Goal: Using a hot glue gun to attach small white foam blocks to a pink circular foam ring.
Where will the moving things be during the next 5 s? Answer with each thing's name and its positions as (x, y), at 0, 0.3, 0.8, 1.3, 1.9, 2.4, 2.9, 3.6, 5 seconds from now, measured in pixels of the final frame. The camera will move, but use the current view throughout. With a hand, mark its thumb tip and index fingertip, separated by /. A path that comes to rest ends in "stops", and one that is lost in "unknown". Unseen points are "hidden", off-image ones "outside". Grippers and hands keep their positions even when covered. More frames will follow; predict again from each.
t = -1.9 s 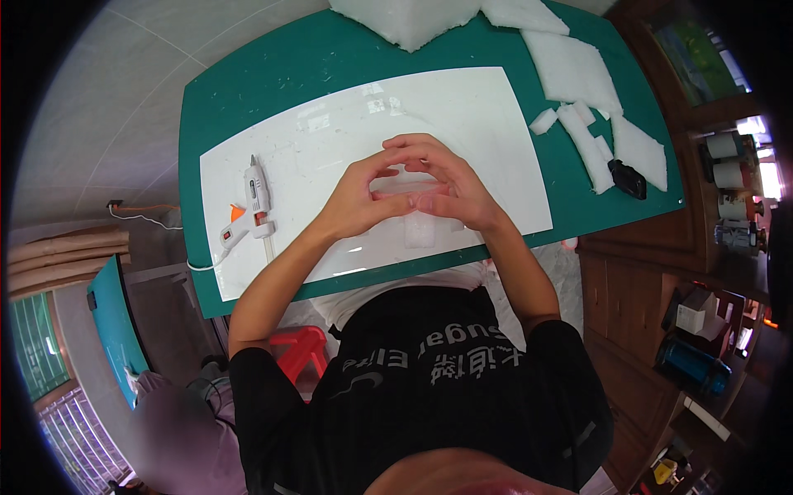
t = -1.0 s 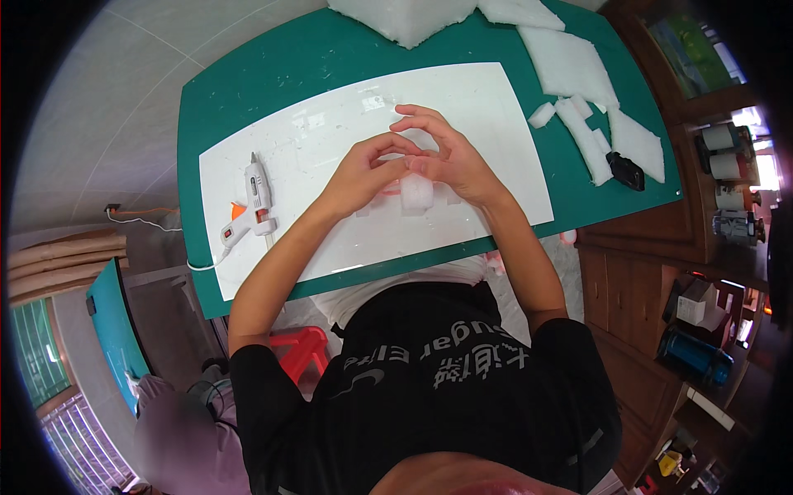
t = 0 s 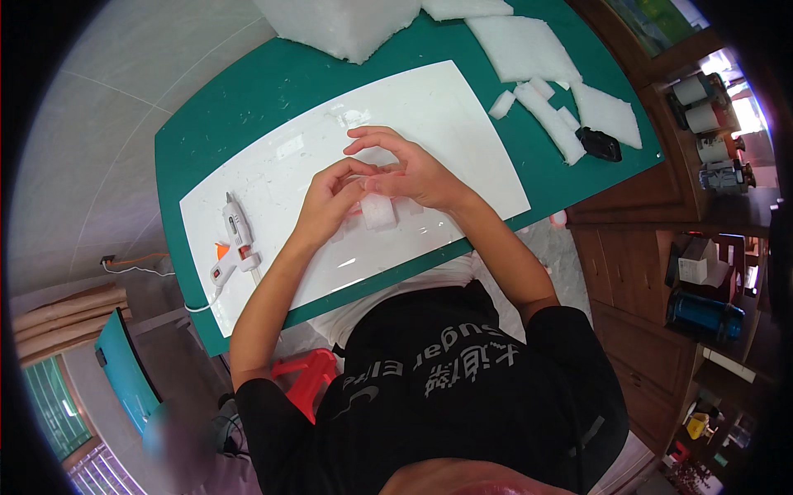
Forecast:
pink foam ring with white blocks: (370, 193) (371, 193) (371, 195) (363, 193) (383, 189) (625, 193) hidden hidden hidden
long white foam strip: (550, 123) (550, 123) (550, 123) (550, 123) (550, 123) (550, 123) (550, 123) (550, 123) (490, 86)
left hand: (367, 181)/(374, 174) (367, 182)/(373, 177) (365, 182)/(373, 180) (310, 149)/(353, 155) (304, 161)/(359, 160) (233, 176)/(253, 165) (238, 186)/(246, 180) (212, 323)/(210, 315) (183, 220)/(185, 214)
right hand: (367, 184)/(349, 153) (368, 185)/(348, 155) (367, 182)/(351, 158) (401, 103)/(367, 121) (401, 182)/(377, 152) (635, 224)/(630, 195) (569, 274)/(576, 261) (569, 194)/(562, 191) (485, 74)/(497, 54)

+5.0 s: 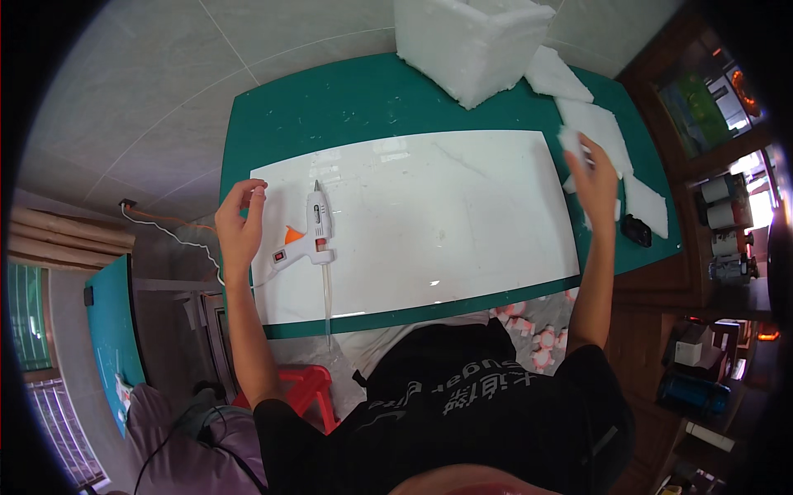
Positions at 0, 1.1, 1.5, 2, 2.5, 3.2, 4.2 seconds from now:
white hot glue gun: (316, 229) (313, 232) (320, 236) (323, 217) (329, 207) (338, 198) (345, 197)
long white foam strip: (580, 167) (453, 180) (438, 187) (413, 208) stops
left hand: (258, 189)/(260, 184) (291, 264)/(299, 233) (300, 255)/(304, 230) (314, 240)/(311, 222) (318, 225)/(313, 211) (326, 215)/(319, 199) (339, 215)/(331, 197)
right hand: (570, 154)/(581, 138) (465, 196)/(457, 153) (453, 206)/(440, 170) (428, 235)/(415, 191) stops

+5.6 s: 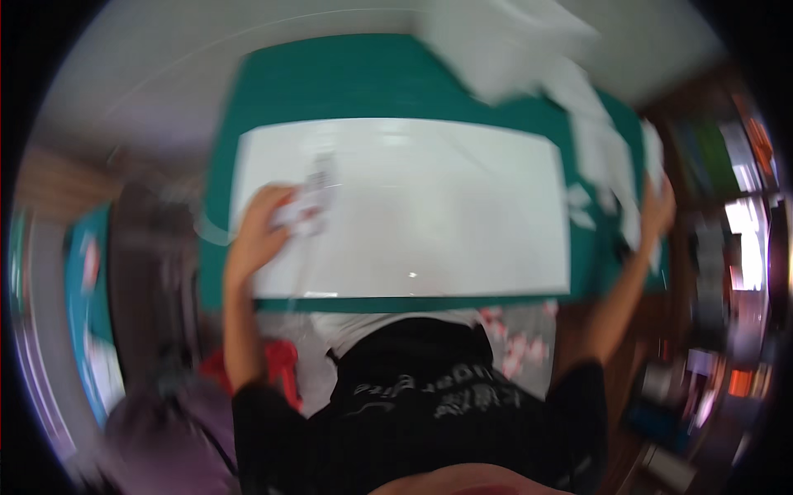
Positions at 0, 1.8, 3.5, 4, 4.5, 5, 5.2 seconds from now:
white hot glue gun: (310, 204) (340, 203) (306, 208) (345, 253) (373, 275) (370, 271) (365, 276)
long white foam strip: (653, 167) (618, 196) stops
pink foam ring with white blocks: hidden hidden (444, 218) (442, 218) (429, 218) stops
left hand: (280, 228)/(296, 192) (113, 231)/(107, 237) (270, 234)/(291, 201) (305, 248)/(325, 226) (340, 264)/(348, 246) (333, 268)/(341, 254) (330, 274)/(337, 259)
right hand: (648, 177)/(660, 173) (598, 287)/(613, 268) (459, 240)/(464, 216) (454, 238)/(461, 215) (443, 238)/(451, 215) stops

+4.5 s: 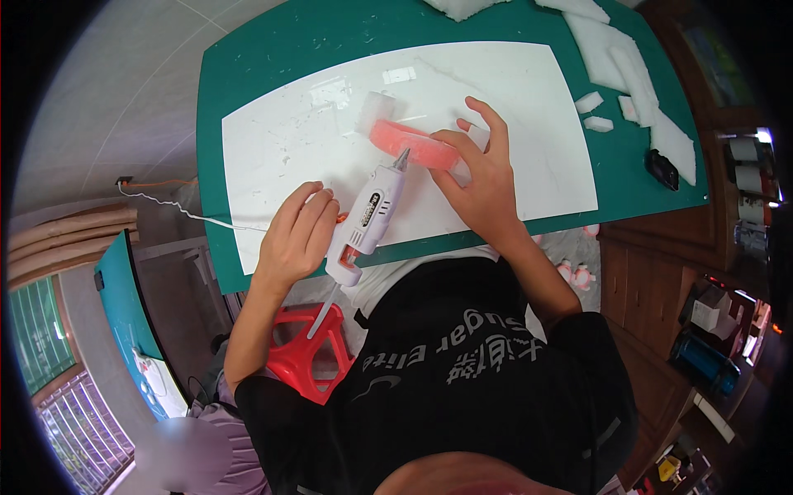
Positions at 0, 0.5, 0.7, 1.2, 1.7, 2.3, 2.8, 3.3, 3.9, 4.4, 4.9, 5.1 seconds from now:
white hot glue gun: (367, 220) (365, 217) (360, 223) (296, 177) stops
pink foam ring with white blocks: (414, 145) (414, 144) (412, 142) (415, 143) (400, 162) (410, 169) (421, 166) (408, 169) (410, 171) (430, 159) (421, 157) (419, 153)
small white foam block: (598, 124) (598, 124) (598, 124) (598, 124) (598, 124) (601, 121) (543, 149) (437, 152) (435, 156) (449, 153) (439, 135) (436, 134)
left hand: (328, 218)/(329, 197) (325, 223)/(327, 206) (323, 229)/(324, 213) (283, 199)/(279, 176) (271, 200)/(272, 153) (380, 182)/(390, 154) (393, 180)/(403, 152) (395, 180)/(404, 155) (398, 180)/(408, 153) (392, 183)/(428, 156) (380, 178)/(401, 141) (382, 177)/(398, 137)
right hand: (436, 164)/(437, 137) (436, 166)/(434, 137) (434, 163)/(433, 135) (439, 164)/(438, 137) (431, 177)/(429, 151) (592, 135)/(597, 112) (543, 162)/(542, 120) (452, 161)/(434, 127) (452, 162)/(435, 130) (439, 166)/(431, 138) (431, 174)/(425, 158) (432, 177)/(422, 159)

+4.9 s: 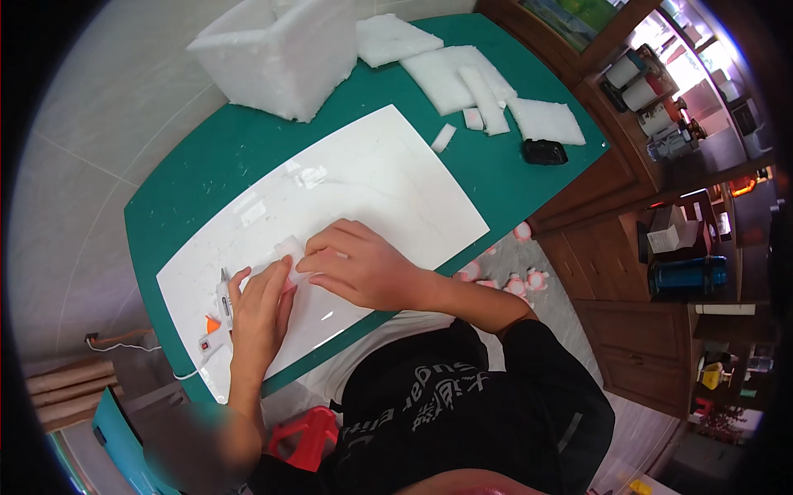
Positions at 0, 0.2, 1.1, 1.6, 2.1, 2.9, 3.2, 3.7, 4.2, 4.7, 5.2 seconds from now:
white hot glue gun: (224, 314) (224, 314) (224, 314) (224, 314) (224, 314) (224, 314) (224, 314) (224, 314) (232, 314) (231, 319) (265, 361)
pink foam ring with white blocks: (307, 266) (305, 263) (305, 262) (307, 260) (305, 259) (287, 261) (306, 259) (309, 255) (339, 230) (337, 241) (308, 279)
small white foam block: (291, 257) (291, 258) (281, 256) (282, 253) (284, 251) (281, 266) (327, 308) (330, 292) (332, 279) (336, 279) hidden
left hand: (288, 292)/(288, 258) (289, 291)/(285, 257) (298, 282)/(296, 253) (297, 282)/(296, 251) (299, 286)/(296, 257) (283, 288)/(298, 272) (321, 312)/(332, 313) (309, 305)/(317, 303) (214, 339)/(208, 312) (219, 344)/(213, 319) (251, 356)/(239, 347)
right hand: (317, 278)/(305, 268) (322, 278)/(306, 268) (323, 264)/(304, 258) (322, 265)/(305, 258) (322, 268)/(307, 260) (359, 252)/(350, 211) (366, 214)/(328, 203) (340, 272)/(335, 198) (359, 254)/(366, 183) (357, 265)/(363, 195) (340, 284)/(319, 243)

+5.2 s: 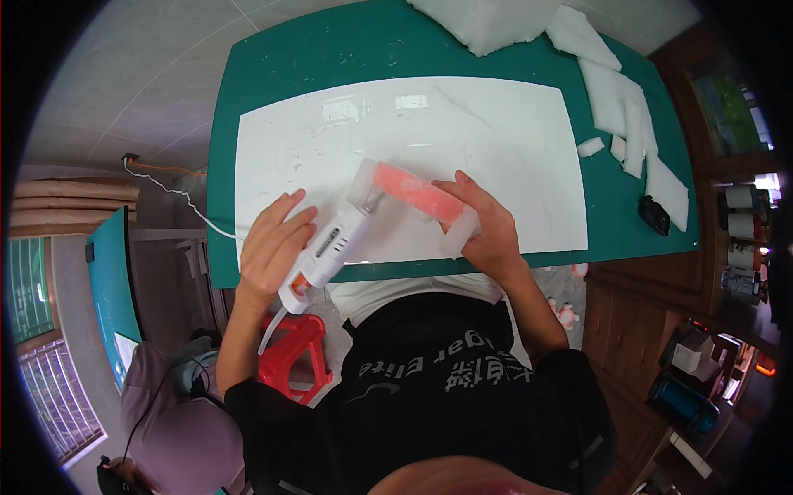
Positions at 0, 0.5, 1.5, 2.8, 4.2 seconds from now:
white hot glue gun: (327, 251) (333, 249) (295, 191) (311, 188) (311, 188)
pink foam ring with white blocks: (419, 196) (410, 202) (424, 187) (427, 203) (440, 205)
small white foam block: (590, 147) (590, 147) (590, 147) (589, 148) (459, 230)
left hand: (313, 239)/(306, 224) (318, 241)/(310, 230) (281, 213)/(285, 183) (399, 213)/(413, 186) (427, 221)/(433, 192)
right hand: (440, 218)/(458, 169) (436, 223)/(441, 178) (439, 220)/(458, 166) (591, 162)/(588, 132) (460, 233)/(463, 198)

